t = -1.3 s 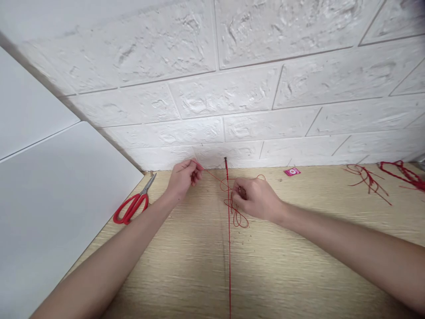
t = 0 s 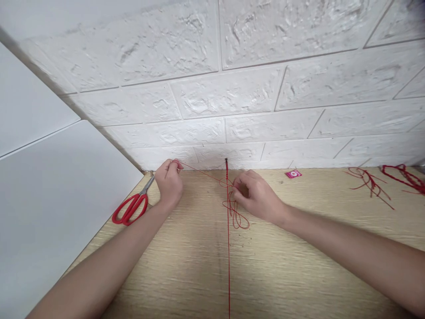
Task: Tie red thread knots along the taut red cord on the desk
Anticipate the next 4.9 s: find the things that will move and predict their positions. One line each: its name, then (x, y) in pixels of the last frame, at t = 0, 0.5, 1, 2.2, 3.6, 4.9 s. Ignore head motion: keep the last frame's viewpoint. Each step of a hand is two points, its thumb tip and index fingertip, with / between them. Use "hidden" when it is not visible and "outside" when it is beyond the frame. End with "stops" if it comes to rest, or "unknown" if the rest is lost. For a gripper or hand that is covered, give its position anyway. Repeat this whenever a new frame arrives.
thin red knotting thread: (233, 204) (234, 204) (234, 204) (238, 213) stops
left hand: (176, 163)/(181, 171) (196, 179)/(198, 163) (217, 188)/(218, 190) (221, 187)/(226, 180) (215, 182)/(214, 187) (216, 179)/(213, 183)
right hand: (238, 191)/(238, 193) (244, 199)/(234, 191) (239, 195)/(227, 184) (237, 193)/(238, 196) (241, 194)/(242, 194) (241, 192)/(244, 194)

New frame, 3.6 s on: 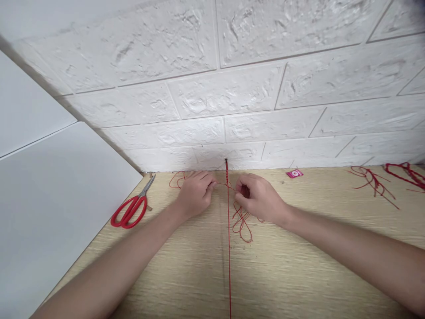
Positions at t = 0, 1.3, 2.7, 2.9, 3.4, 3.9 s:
left hand: (215, 183)/(214, 188) (216, 180)/(213, 184) (209, 176)/(209, 180) (212, 185)/(218, 168) (222, 187)/(228, 181) (222, 184)/(221, 189)
right hand: (241, 194)/(242, 195) (241, 193)/(244, 194) (242, 193)/(244, 194) (239, 191)/(240, 188) (235, 185)/(243, 195) (236, 184)/(244, 197)

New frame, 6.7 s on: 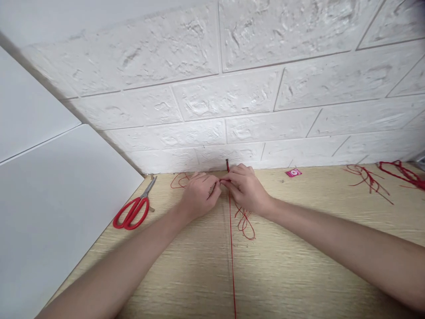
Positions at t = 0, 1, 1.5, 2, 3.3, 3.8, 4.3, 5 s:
thin red knotting thread: (242, 218) (243, 217) (243, 218) (244, 222) (243, 212) (243, 210) (243, 209) (242, 212)
left hand: (218, 184)/(219, 188) (213, 178)/(214, 182) (218, 183)/(220, 185) (206, 171)/(210, 177) (199, 168)/(203, 171) (181, 159)/(186, 164) (182, 185)/(175, 192) (225, 184)/(226, 185)
right hand: (224, 182)/(220, 183) (231, 178)/(231, 183) (223, 180)/(219, 174) (231, 190)/(228, 196) (242, 166)/(244, 174) (247, 162)/(246, 169) (248, 161)/(246, 167) (238, 181)/(232, 186)

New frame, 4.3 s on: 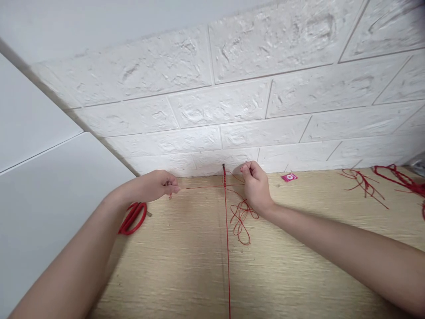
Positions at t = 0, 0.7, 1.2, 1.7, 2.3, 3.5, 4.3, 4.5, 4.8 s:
thin red knotting thread: (239, 214) (237, 218) (236, 213) (238, 214) (240, 216) (240, 218) (233, 201) (231, 191) (235, 182)
left hand: (179, 190)/(173, 197) (221, 189)/(223, 189) (125, 138)/(129, 147) unknown
right hand: (244, 166)/(242, 172) (232, 187)/(226, 191) (237, 179)/(230, 176) (231, 189)/(227, 190) (230, 188)/(229, 191) (229, 187)/(230, 191) (238, 234)/(248, 247) (229, 187)/(235, 197) (219, 191)/(235, 203)

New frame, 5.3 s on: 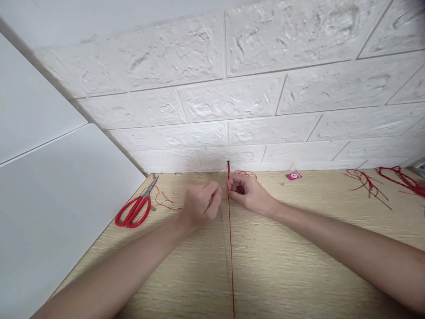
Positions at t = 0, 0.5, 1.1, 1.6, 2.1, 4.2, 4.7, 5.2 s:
thin red knotting thread: (236, 180) (230, 189) (231, 188) (230, 188) (229, 189) (249, 193) (246, 199) (245, 197)
left hand: (221, 191)/(221, 198) (225, 191)/(233, 184) (229, 190)/(229, 192) (228, 193)/(226, 193) (226, 193)/(224, 194) (222, 187)/(212, 198) stops
right hand: (231, 196)/(231, 195) (235, 194)/(239, 190) (233, 188)/(236, 183) (236, 188)/(236, 184) (238, 188)/(235, 187) (310, 119)/(300, 114) (237, 182)/(236, 186) (239, 183)/(236, 183)

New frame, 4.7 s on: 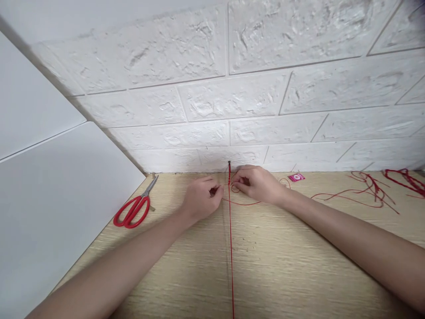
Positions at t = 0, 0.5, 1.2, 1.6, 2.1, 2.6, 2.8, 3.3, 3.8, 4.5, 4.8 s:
thin red knotting thread: (247, 200) (246, 199) (244, 196) (244, 193) (240, 195) (246, 184) (246, 185) (246, 185) (241, 185) (230, 191) (228, 195)
left hand: (222, 186)/(215, 198) (222, 186)/(215, 198) (223, 186)/(216, 197) (223, 186)/(215, 198) (224, 188)/(219, 197) (224, 198)/(229, 198) (227, 201)/(233, 199) (229, 203)/(232, 204) (206, 166)/(204, 171) (190, 159)/(198, 164) (220, 198)/(220, 197)
right hand: (237, 183)/(237, 186) (240, 184)/(237, 184) (237, 176)/(237, 177) (241, 170)/(236, 164) (243, 207)/(236, 185) (240, 210)/(227, 191) (239, 209)/(226, 191) (238, 208)/(226, 194) (239, 208)/(226, 193) (241, 205)/(229, 192) (242, 204)/(230, 191)

